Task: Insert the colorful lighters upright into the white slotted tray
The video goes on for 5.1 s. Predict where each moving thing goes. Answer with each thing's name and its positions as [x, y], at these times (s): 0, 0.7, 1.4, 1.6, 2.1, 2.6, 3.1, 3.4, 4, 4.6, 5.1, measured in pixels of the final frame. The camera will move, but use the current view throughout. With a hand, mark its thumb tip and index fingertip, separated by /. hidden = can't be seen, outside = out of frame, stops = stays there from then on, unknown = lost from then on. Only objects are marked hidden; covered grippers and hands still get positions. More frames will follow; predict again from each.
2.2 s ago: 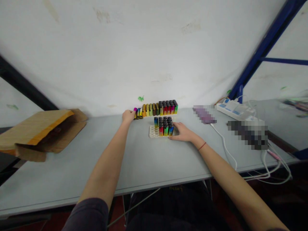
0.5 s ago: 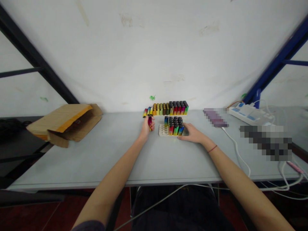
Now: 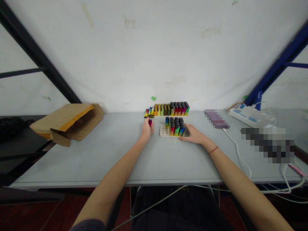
magenta gradient lighter: [151, 124] [151, 124] [159, 121] [163, 124] [166, 124] stops
red gradient lighter: [146, 113] [146, 113] [146, 113] [146, 113] [146, 113] [146, 113] [147, 112] [142, 111] [146, 117] [152, 121] [149, 123]
left hand: [149, 114]/[149, 125] [148, 114]/[150, 125] [159, 120]/[158, 117] [163, 123]/[163, 120] [165, 124]/[166, 120] [141, 114]/[142, 115] [146, 113]/[146, 117] [144, 111]/[143, 113] [153, 113]/[149, 117] [157, 115]/[155, 120] [147, 111]/[150, 122]

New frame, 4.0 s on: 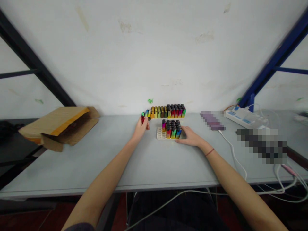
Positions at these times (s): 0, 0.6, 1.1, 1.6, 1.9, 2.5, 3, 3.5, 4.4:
red gradient lighter: [143, 120] [149, 124] [146, 126] [146, 127] [146, 127] [148, 127] [162, 127] [164, 128] [164, 129]
left hand: [150, 116]/[147, 120] [154, 118]/[153, 123] [144, 114]/[147, 125] [144, 121]/[146, 129] [143, 121]/[146, 129] [145, 119]/[148, 127] [162, 126]/[163, 124] [164, 129]/[164, 125] [145, 113]/[145, 117]

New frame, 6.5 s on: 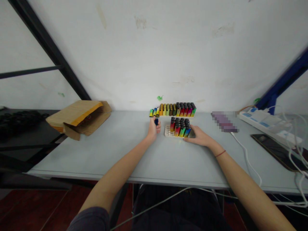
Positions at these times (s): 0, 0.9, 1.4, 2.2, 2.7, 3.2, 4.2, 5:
blue gradient lighter: [156, 123] [157, 123] [162, 119] [171, 127] stops
green gradient lighter: [151, 113] [151, 113] [151, 113] [151, 113] [151, 113] [150, 116] [160, 120] [157, 122]
left hand: [155, 116]/[157, 123] [155, 117]/[157, 123] [166, 117]/[164, 116] [173, 127]/[171, 125] [159, 117]/[162, 114] [152, 119]/[149, 119] [163, 117]/[161, 116] [154, 116]/[157, 123]

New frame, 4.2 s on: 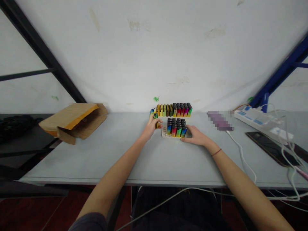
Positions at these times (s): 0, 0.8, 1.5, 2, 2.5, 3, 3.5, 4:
green gradient lighter: [156, 121] [154, 123] [154, 124] [154, 124] [165, 125] [168, 130] stops
left hand: [159, 118]/[157, 117] [151, 117]/[154, 124] [152, 117]/[154, 125] [151, 116]/[155, 124] [168, 125]/[166, 122] [169, 131]/[169, 127] [166, 128]/[168, 126] [150, 111]/[150, 114]

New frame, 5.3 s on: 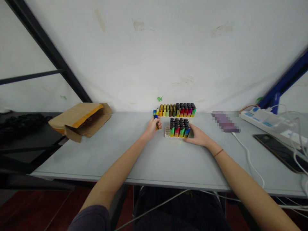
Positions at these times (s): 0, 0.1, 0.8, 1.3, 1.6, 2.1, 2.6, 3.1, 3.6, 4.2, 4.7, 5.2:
blue gradient lighter: [157, 121] [157, 122] [156, 123] [155, 123] [155, 123] [159, 121] [165, 122] [168, 122] stops
blue gradient lighter: [154, 113] [154, 113] [154, 113] [154, 113] [154, 113] [154, 113] [154, 113] [154, 113] [154, 113] [151, 118] [150, 114] [154, 113]
left hand: [161, 117]/[159, 118] [159, 114]/[160, 119] [155, 116]/[156, 125] [152, 115]/[156, 124] [153, 116]/[156, 123] [164, 117]/[163, 118] [166, 121]/[167, 118] [166, 123]/[169, 118] [150, 119]/[151, 114] [150, 121]/[150, 119] [150, 118]/[152, 116] [153, 117]/[156, 121]

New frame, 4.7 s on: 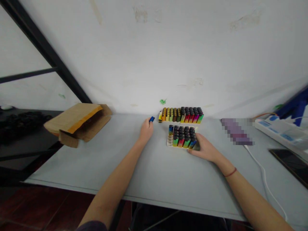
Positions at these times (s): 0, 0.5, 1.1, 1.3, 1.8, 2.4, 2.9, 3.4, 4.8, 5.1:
blue gradient lighter: [152, 120] [156, 122] [156, 127] [156, 127] [152, 127] [161, 125] [170, 127] [171, 127] stops
white and yellow lighter: [160, 117] [160, 117] [160, 117] [160, 117] [160, 117] [160, 117] [160, 117] [160, 117] [156, 115] [154, 118]
left hand: [152, 122]/[154, 119] [155, 122]/[158, 126] [154, 121]/[156, 132] [154, 120]/[155, 131] [150, 120]/[152, 129] [163, 122]/[162, 123] [170, 125]/[171, 124] [170, 127]/[170, 124] [158, 113]/[157, 114] [155, 114]/[153, 115]

